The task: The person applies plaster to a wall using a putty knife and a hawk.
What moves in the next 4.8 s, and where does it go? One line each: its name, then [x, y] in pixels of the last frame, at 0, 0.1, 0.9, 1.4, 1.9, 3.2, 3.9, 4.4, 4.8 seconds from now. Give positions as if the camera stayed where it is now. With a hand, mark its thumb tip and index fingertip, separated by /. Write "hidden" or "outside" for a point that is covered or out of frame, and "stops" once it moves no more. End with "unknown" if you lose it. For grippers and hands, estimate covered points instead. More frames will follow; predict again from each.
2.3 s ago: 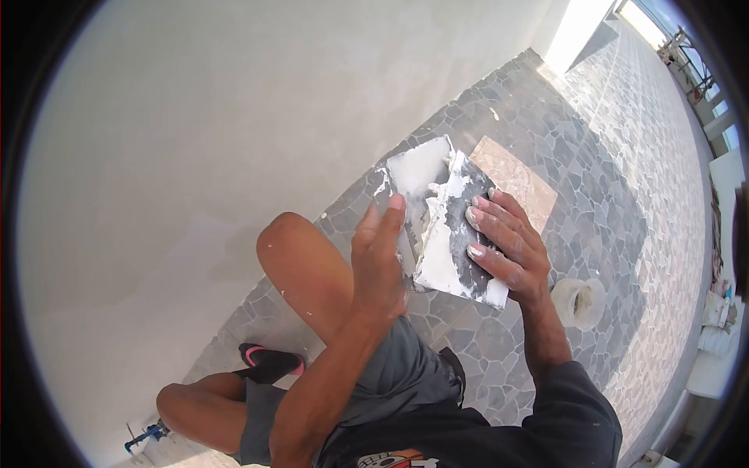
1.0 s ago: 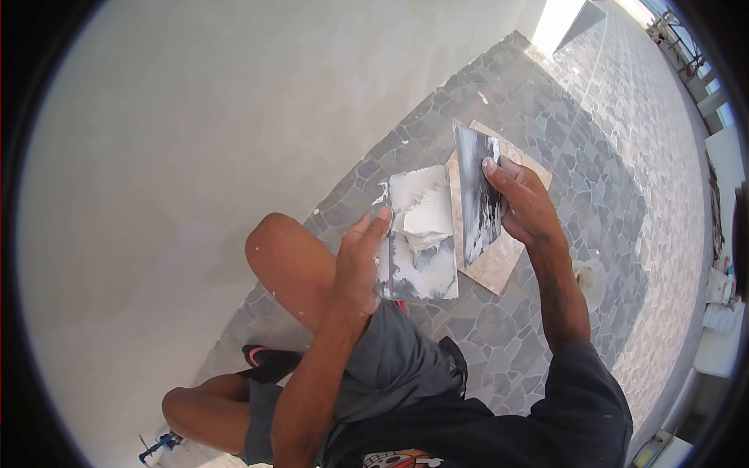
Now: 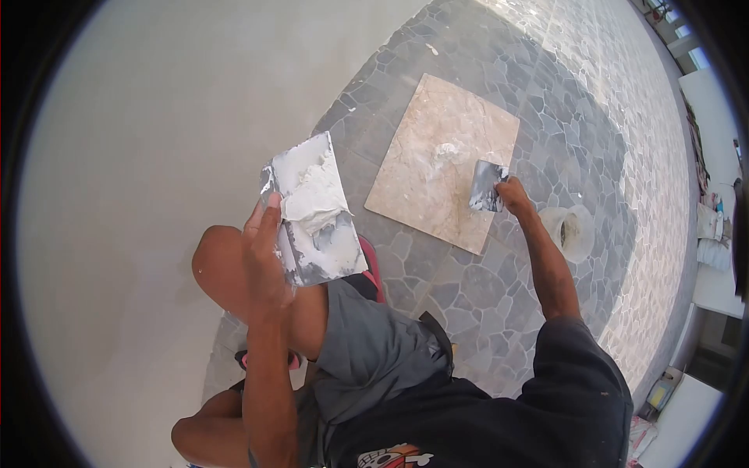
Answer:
wide metal plaster hawk: [312, 211] [317, 212] [362, 131] [375, 140] [400, 165] [402, 160] [230, 157] [128, 292] [126, 346]
small flat metal putty knife: [488, 186] [501, 182] [467, 142] [439, 151] [469, 167] [439, 158] [158, 128] [85, 343] [121, 368]
left hand: [272, 200]/[292, 182] [279, 201]/[299, 184] [331, 111]/[343, 112] [353, 120]/[359, 122] [389, 150]/[391, 153] [389, 149]/[392, 149] [178, 164]/[208, 130] [107, 306]/[113, 279] [111, 353]/[112, 326]
right hand: [493, 183]/[493, 186] [506, 180]/[505, 182] [475, 138]/[475, 128] [446, 148]/[429, 138] [476, 160]/[477, 154] [446, 153]/[447, 147] [194, 138]/[180, 107] [96, 332]/[74, 353] [139, 367]/[116, 379]

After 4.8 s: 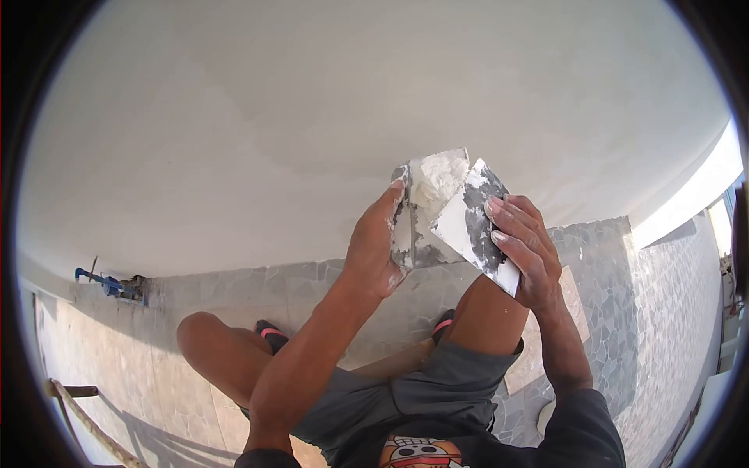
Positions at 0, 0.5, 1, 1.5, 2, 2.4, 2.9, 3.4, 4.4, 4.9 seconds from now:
wide metal plaster hawk: [431, 208] [423, 215] [380, 213] [333, 228] [345, 250] [350, 258] [353, 259] [326, 274] [290, 287] [298, 270]
small flat metal putty knife: [480, 226] [472, 220] [447, 227] [403, 252] [399, 239] [389, 239] [382, 232] [363, 244] [399, 263] [347, 281]
left hand: [401, 185]/[430, 182] [390, 191]/[413, 183] [339, 191]/[361, 188] [295, 225]/[315, 215] [307, 242]/[324, 232] [278, 297]/[297, 283] [254, 399]/[272, 404] [157, 329]/[172, 323] [255, 291]/[270, 278] [262, 264]/[282, 258]
right hand: [489, 246]/[494, 229] [469, 251]/[472, 222] [457, 247]/[448, 220] [414, 247]/[404, 248] [397, 252]/[389, 244] [390, 258]/[379, 249] [386, 252]/[378, 242] [365, 261]/[359, 254] [408, 285]/[399, 267] [368, 309]/[340, 292]

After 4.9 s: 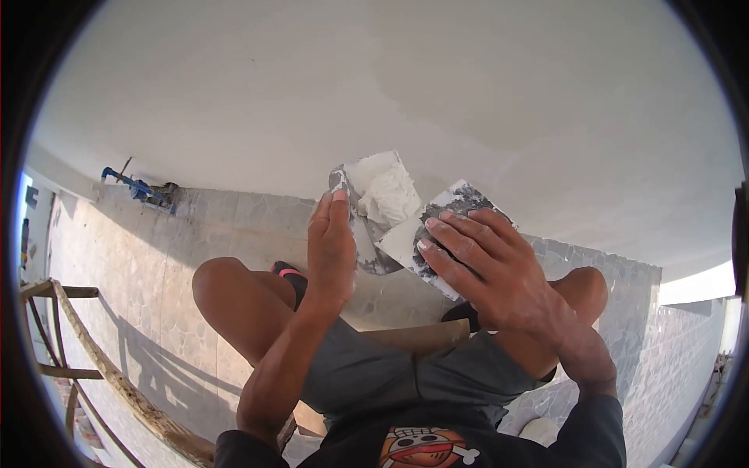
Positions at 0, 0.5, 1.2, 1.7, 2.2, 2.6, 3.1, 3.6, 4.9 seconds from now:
wide metal plaster hawk: [377, 211] [392, 222] [343, 152] [313, 174] [268, 207] [270, 200] [309, 184] [311, 176] [343, 167]
small flat metal putty knife: [445, 238] [435, 250] [470, 229] [521, 181] [484, 170] [440, 166] [508, 180] [477, 167] [451, 222]
left hand: [338, 193]/[360, 193] [354, 205]/[375, 207] [301, 123]/[313, 116] [257, 152]/[270, 146] [218, 196]/[229, 186] [210, 204]/[219, 185] [247, 164]/[262, 153] [253, 160]/[270, 149] [268, 147]/[285, 136]
right hand: [456, 274]/[437, 248] [476, 261]/[447, 252] [487, 231]/[485, 216] [518, 196]/[531, 178] [465, 182]/[494, 159] [428, 185]/[440, 158] [490, 188]/[517, 171] [469, 189]/[476, 162] [451, 231]/[456, 216]

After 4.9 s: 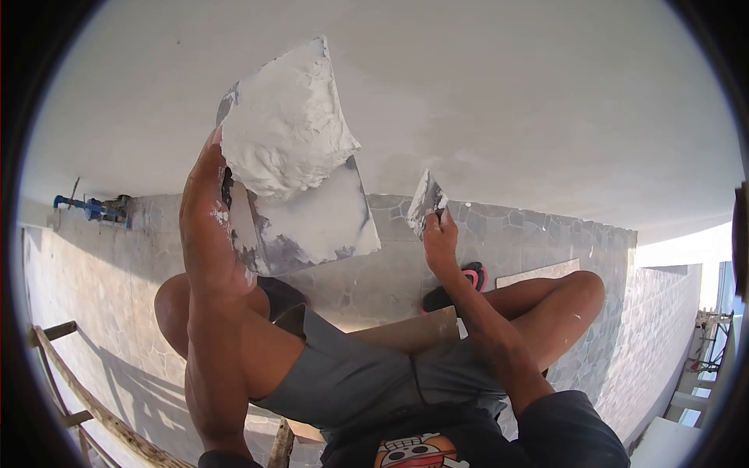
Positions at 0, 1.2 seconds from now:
wide metal plaster hawk: [297, 164] [277, 177]
small flat metal putty knife: [426, 204] [437, 142]
right hand: [427, 214]/[431, 197] [455, 134]/[454, 135]

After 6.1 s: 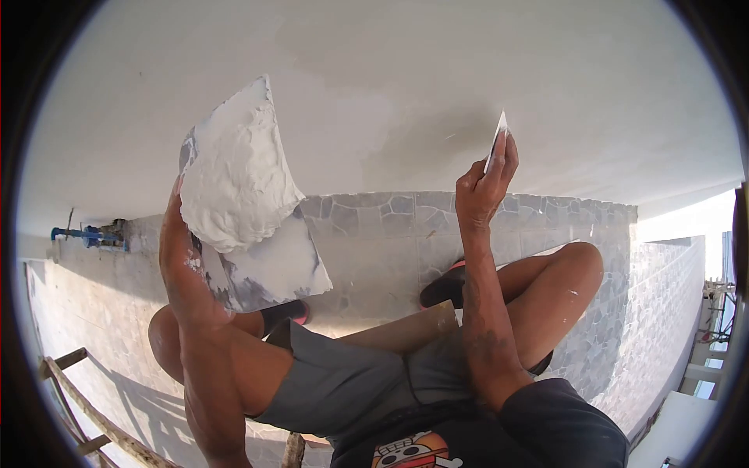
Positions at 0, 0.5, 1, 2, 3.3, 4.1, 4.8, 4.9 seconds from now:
wide metal plaster hawk: hidden hidden [245, 200] [240, 191] [223, 204] [229, 203] [233, 200] [237, 198]
small flat metal putty knife: [497, 143] [398, 174] [412, 112] [386, 195] [400, 190] [407, 169] [430, 105] [450, 88]
right hand: [479, 163]/[498, 132] [392, 197]/[389, 166] [410, 135]/[391, 101] [397, 192]/[398, 178] [416, 190]/[409, 179] [427, 177]/[419, 158] [469, 95]/[450, 90] [497, 88]/[472, 74]

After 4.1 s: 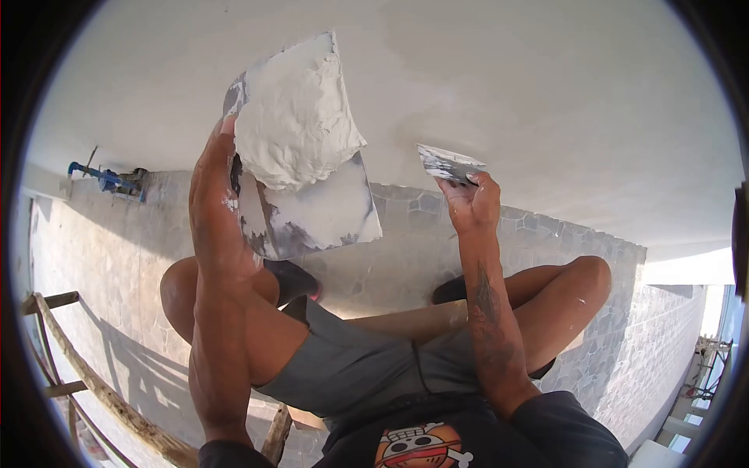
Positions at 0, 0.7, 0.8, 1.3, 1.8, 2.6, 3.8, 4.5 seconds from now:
wide metal plaster hawk: [300, 150] [303, 149] [305, 148] [310, 148] [315, 143] [314, 150] hidden [339, 149]
small flat metal putty knife: [452, 165] [491, 108] [515, 96] [479, 194] [515, 156] [546, 181] [495, 128] [556, 156]
left hand: [218, 129]/[248, 112] [221, 132]/[247, 113] [221, 131]/[245, 114] [235, 126]/[256, 110] [240, 123]/[267, 105] [237, 123]/[266, 110] unknown
right hand: [470, 175]/[463, 157] [526, 106]/[509, 100] [554, 104]/[534, 89] [490, 195]/[486, 185] [538, 157]/[527, 154] [548, 195]/[548, 191] [486, 144]/[491, 118] [539, 175]/[562, 152]

